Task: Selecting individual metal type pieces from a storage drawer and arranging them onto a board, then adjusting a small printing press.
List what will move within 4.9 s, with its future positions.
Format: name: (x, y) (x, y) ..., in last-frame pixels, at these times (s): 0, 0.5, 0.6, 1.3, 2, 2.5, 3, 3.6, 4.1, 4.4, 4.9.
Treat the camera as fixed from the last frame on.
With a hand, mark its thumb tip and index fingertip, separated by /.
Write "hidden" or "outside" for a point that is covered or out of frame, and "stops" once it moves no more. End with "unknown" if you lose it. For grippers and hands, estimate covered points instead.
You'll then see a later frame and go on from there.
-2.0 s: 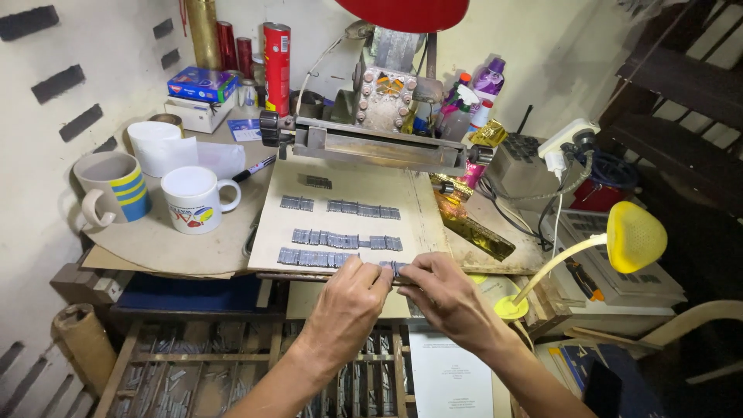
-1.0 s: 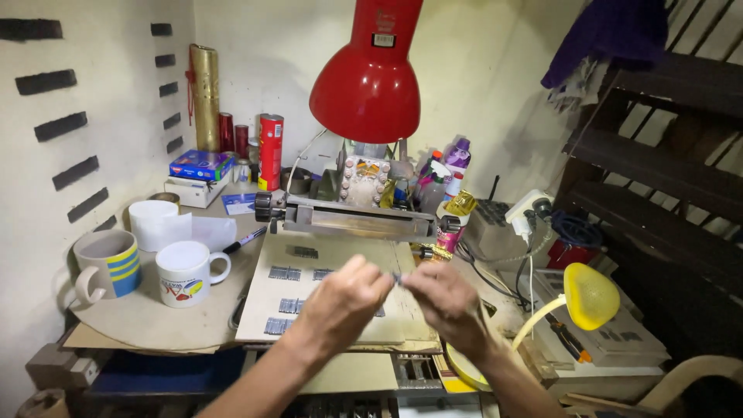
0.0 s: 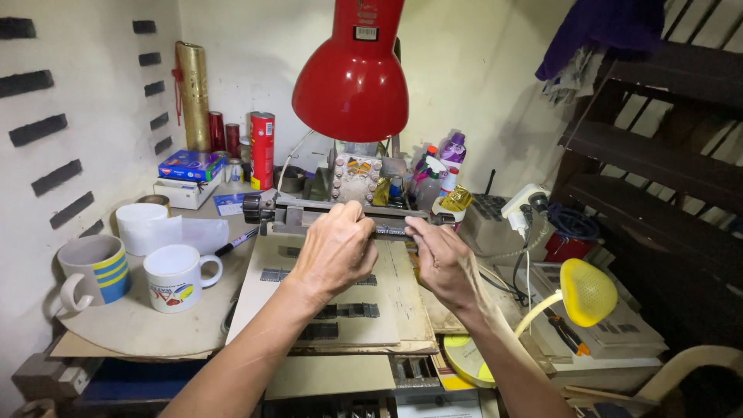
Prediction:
cream cardboard sheet: (342, 295) (342, 295) (342, 295) (304, 301) (323, 298) (324, 296) (325, 293) (333, 295) stops
group of metal type pieces: (325, 331) (325, 331) (325, 331) (325, 331) (325, 331) (332, 342) (334, 340) (362, 343) (362, 344) (364, 347) (370, 311)
left hand: (366, 241)/(365, 238) (239, 311)/(254, 286) (214, 340)/(224, 322) (234, 357)/(228, 332) (263, 360)/(254, 333) (261, 364)/(250, 334) (262, 365)/(248, 332) (340, 361)/(354, 319) (352, 354)/(358, 345) (354, 354)/(359, 346) (354, 314)/(357, 317)
right hand: (421, 237)/(410, 218) (437, 317)/(431, 304) (423, 329)/(418, 318) (397, 332)/(398, 321) (412, 336)/(411, 321) (335, 345)/(336, 325) (333, 345)/(335, 334) (361, 344)/(361, 335) (376, 358)/(372, 344) (380, 356)/(374, 349) (381, 320)/(379, 309)

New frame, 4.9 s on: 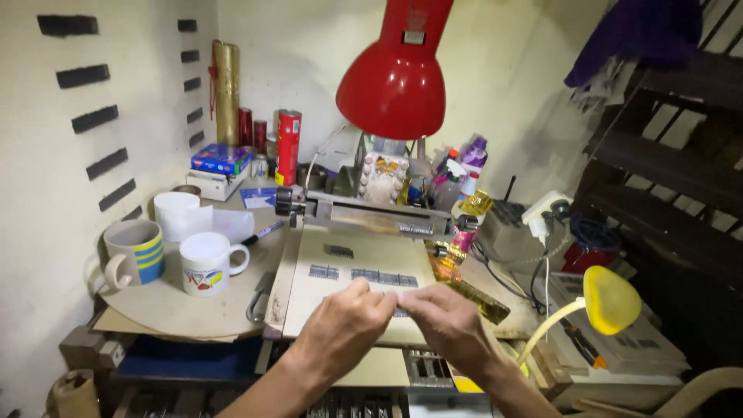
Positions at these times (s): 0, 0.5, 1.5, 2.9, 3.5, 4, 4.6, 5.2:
group of metal type pieces: (396, 297) (382, 218) (381, 218) (387, 225) stops
group of metal type pieces: (335, 320) (335, 320) (335, 320) (318, 323) (355, 324) (362, 324) (349, 218) (361, 221)
left hand: (377, 302)/(380, 305) (365, 217)/(365, 232) (359, 225)/(358, 227) (316, 355)/(319, 316) (348, 348)/(356, 334) (349, 331)/(359, 335) (337, 217)/(339, 231) (343, 231)/(351, 218)
right hand: (403, 309)/(402, 298) (391, 223)/(380, 227) (417, 224)/(404, 212) (334, 331)/(336, 329) (365, 344)/(357, 320) (379, 335)/(373, 323) (361, 219)/(353, 225) (474, 204)/(471, 198)

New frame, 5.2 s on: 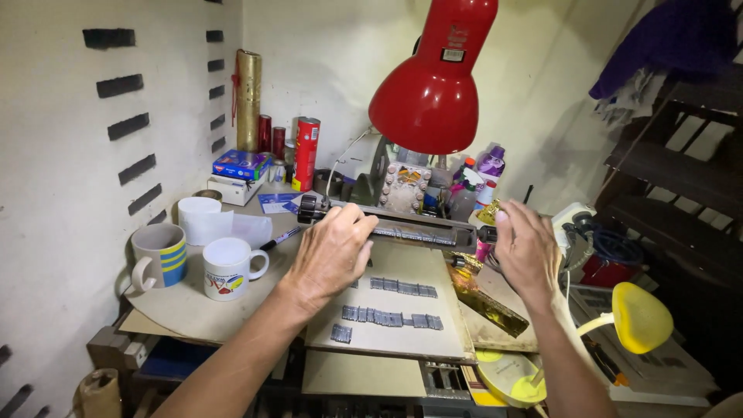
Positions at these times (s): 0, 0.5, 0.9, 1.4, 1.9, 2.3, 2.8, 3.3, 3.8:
short group of metal type pieces: (341, 333) (341, 333) (341, 333) (341, 333) (341, 333) (347, 341) (351, 340) (370, 224) (376, 228)
left hand: (366, 241)/(375, 227) (356, 244)/(369, 233) (354, 244)/(364, 234) (350, 245)/(362, 235) (342, 265)/(360, 248) (339, 360)/(340, 329) (337, 346)/(338, 354) (353, 221)/(353, 236) (362, 227)/(365, 224)
right hand: (500, 216)/(495, 210) (502, 222)/(499, 225) (506, 213)/(496, 221) (519, 238)/(509, 230) (413, 333)/(407, 327) (352, 358)/(351, 330) (358, 347)/(355, 340) (380, 226)/(371, 229) (380, 233)/(375, 221)

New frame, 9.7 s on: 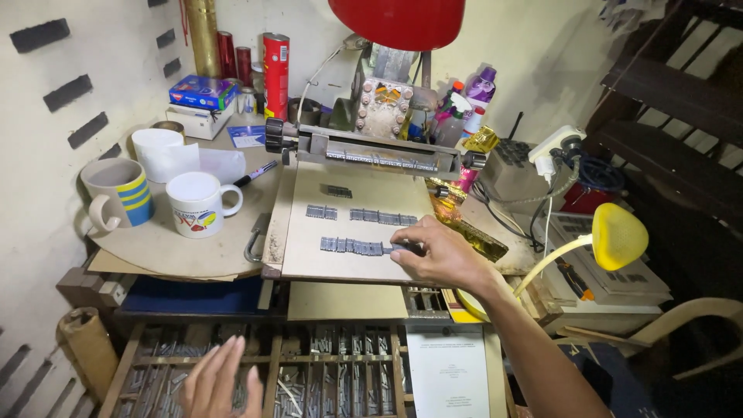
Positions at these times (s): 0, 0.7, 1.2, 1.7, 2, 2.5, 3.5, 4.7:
group of metal type pieces: (406, 247) (422, 270) (422, 279) (427, 322) (389, 326) (384, 317) (376, 301) (376, 301)
small metal spacer: (387, 251) (387, 251) (387, 251) (387, 251) (387, 251) (387, 251) (387, 251) (352, 301)
left hand: (256, 374)/(243, 343) (386, 291)/(402, 264) (400, 288)/(407, 274) (415, 345)/(422, 318) (369, 338)/(377, 332) (362, 317)/(365, 322) (361, 321)/(360, 300) (351, 310)/(351, 314)
right hand: (391, 256)/(391, 246) (417, 298)/(412, 260) (417, 289)/(412, 272) (425, 335)/(417, 320) (386, 334)/(384, 322) (372, 303)/(383, 306) (392, 326)/(386, 324) (391, 326)/(388, 317)

